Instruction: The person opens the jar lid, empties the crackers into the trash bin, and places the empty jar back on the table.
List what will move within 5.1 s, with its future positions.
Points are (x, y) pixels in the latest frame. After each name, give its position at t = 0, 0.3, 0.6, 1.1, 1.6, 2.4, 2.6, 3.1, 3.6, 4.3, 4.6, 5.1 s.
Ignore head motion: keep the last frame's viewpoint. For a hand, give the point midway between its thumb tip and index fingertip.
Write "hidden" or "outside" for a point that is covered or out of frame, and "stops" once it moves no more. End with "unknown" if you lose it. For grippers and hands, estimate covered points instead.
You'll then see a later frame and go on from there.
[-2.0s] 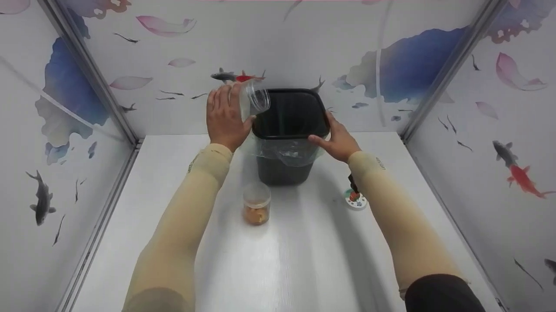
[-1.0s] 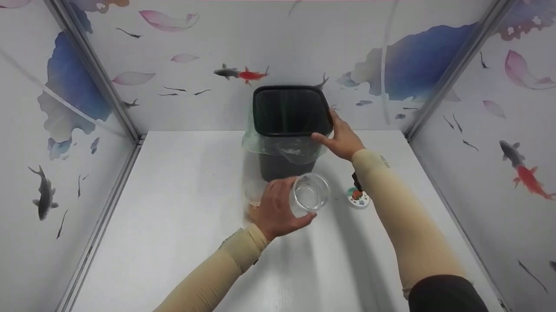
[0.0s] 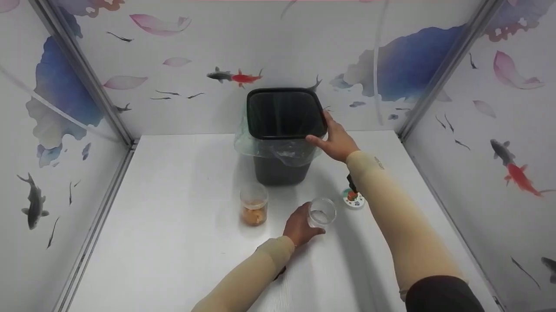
left hand: (323, 217) (321, 215) (318, 212) (316, 210) (313, 211) (267, 209) (234, 198) (249, 208) (258, 206) stops

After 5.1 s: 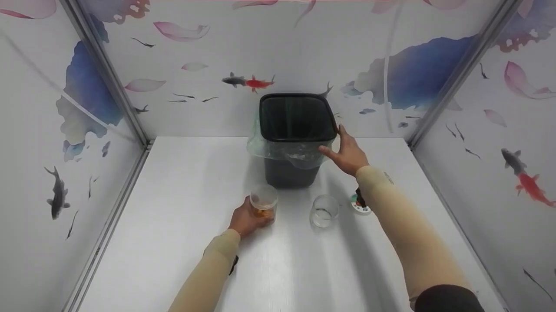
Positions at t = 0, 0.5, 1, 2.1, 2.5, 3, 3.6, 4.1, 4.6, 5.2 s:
right hand: (334, 138) (327, 169) (283, 197) (268, 197) stops

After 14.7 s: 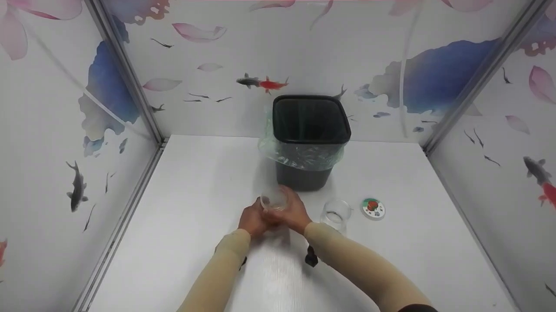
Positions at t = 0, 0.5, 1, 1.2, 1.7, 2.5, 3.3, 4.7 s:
translucent round jar lid: (274, 198) (274, 197) (275, 197) (275, 199) (274, 197) (279, 195) (298, 194) (298, 207)
right hand: (277, 199) (277, 199) (278, 199) (278, 200) (276, 199) (280, 195) (299, 194) (301, 206)

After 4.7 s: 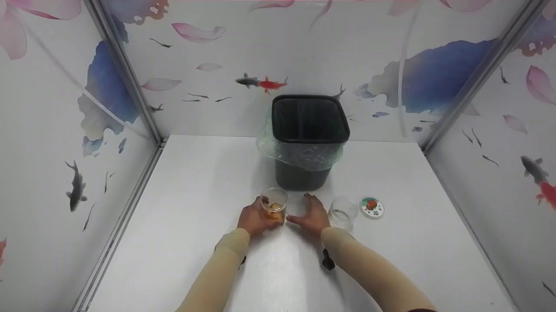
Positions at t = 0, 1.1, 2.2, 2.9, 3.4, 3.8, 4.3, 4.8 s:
right hand: (301, 206) (302, 209) (302, 210) (303, 210) (302, 209) (303, 207) (304, 201) (312, 196)

